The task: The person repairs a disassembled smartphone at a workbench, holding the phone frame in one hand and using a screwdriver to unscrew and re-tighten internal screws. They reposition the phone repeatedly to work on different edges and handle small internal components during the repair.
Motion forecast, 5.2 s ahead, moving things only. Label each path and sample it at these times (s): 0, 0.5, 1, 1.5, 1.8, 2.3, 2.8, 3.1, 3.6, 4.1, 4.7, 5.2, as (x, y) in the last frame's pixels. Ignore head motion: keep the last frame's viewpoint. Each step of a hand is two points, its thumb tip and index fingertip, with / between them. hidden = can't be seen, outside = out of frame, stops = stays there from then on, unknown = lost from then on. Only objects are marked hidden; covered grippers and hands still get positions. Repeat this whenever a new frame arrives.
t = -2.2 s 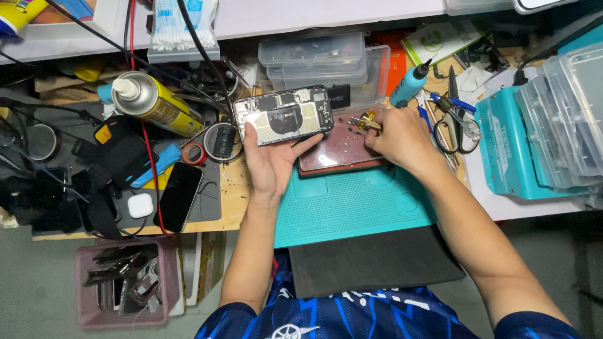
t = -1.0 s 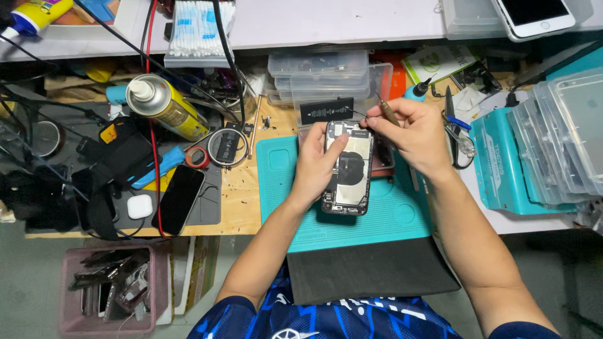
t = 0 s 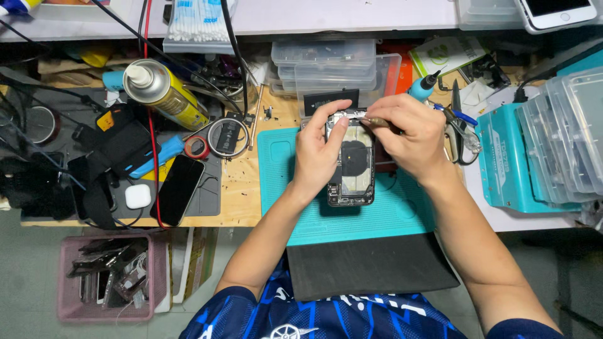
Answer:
gold precision screwdriver: (386, 122) (385, 120) (408, 113) (408, 157) (394, 164) (394, 164) (392, 158) (397, 156) (410, 128) (435, 118) (409, 134) (416, 124)
left hand: (346, 122)/(350, 104) (343, 117)/(349, 108) (342, 114)/(348, 106) (343, 111)/(347, 103) (356, 113)/(361, 106) (353, 114)/(359, 107) (348, 115)/(352, 108) stops
right hand: (372, 121)/(371, 115) (365, 121)/(370, 112) (405, 107)/(404, 82) (401, 145)/(416, 118) (405, 139)/(412, 139) (419, 153)/(420, 150) (386, 186)/(401, 170) (392, 179)/(410, 172) (403, 132)/(404, 131) (421, 121)/(434, 107) (389, 128)/(397, 126) (395, 121)/(406, 117)

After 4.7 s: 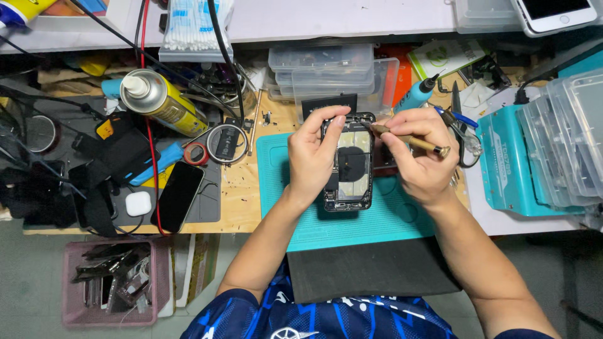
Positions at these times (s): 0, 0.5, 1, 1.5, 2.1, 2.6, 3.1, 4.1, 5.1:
gold precision screwdriver: (408, 139) (415, 129) (409, 129) stops
right hand: (387, 134)/(395, 131) (393, 126)/(404, 122) (388, 129)/(399, 123) stops

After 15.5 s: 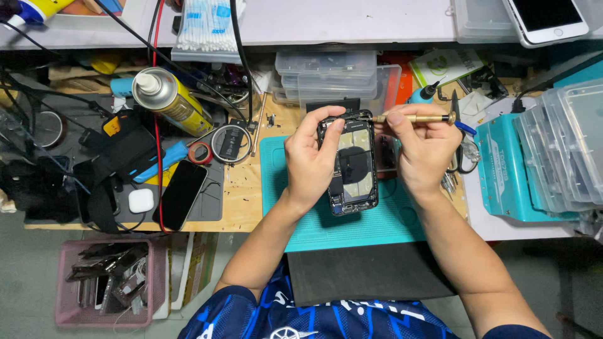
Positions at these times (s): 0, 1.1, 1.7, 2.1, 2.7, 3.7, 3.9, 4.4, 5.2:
opened smartphone frame: (351, 163) (363, 160) (374, 156) (377, 155) (378, 156) (374, 160) (372, 160) (367, 159) (363, 159)
gold precision screwdriver: (413, 119) (417, 113) (425, 112) (426, 111) (426, 110) (418, 112) (416, 113) (412, 114) (415, 127)
left hand: (341, 123)/(342, 110) (354, 122)/(358, 107) (365, 119)/(373, 113) (367, 124)/(376, 117) (362, 126)/(377, 116) (354, 128)/(370, 118) (354, 128)/(367, 120) (356, 129)/(368, 119) (358, 139)/(362, 129)
right hand: (396, 113)/(397, 113) (392, 116)/(390, 113) (398, 119)/(400, 115) (401, 119)/(402, 114) (398, 121)/(400, 114) (388, 125)/(396, 116) (386, 124)/(395, 118) (380, 126)/(390, 119) (385, 142)/(391, 130)

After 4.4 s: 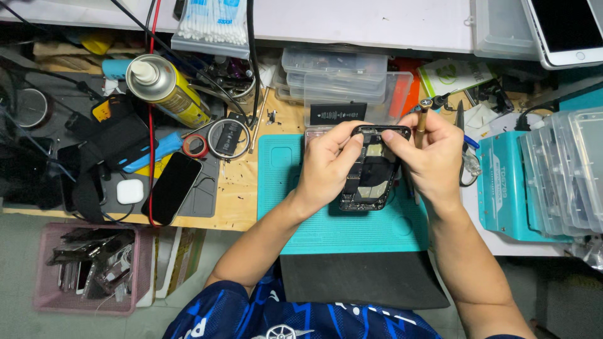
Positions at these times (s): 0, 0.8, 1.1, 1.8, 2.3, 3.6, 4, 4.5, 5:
opened smartphone frame: (370, 169) (367, 169) (368, 170) (366, 170) (366, 168) (346, 171) (334, 142) (306, 113) (269, 114)
gold precision screwdriver: (421, 126) (423, 141) (427, 144) (431, 157) (429, 153) (406, 129) (401, 126) (382, 124) (398, 133)
left hand: (362, 137)/(375, 128) (364, 149)/(369, 138) (366, 154)/(369, 142) (362, 163)/(368, 150) (357, 155)/(360, 143) (352, 136)/(357, 127) (347, 109)/(347, 92) (333, 122)/(344, 116) (289, 129)/(288, 107)
right hand: (387, 135)/(398, 129) (391, 152)/(398, 141) (392, 157)/(400, 144) (391, 162)/(398, 152) (395, 163)/(397, 144) (391, 137)/(381, 134) (386, 127)/(382, 127) (366, 124)/(358, 124) (385, 134)/(383, 134)

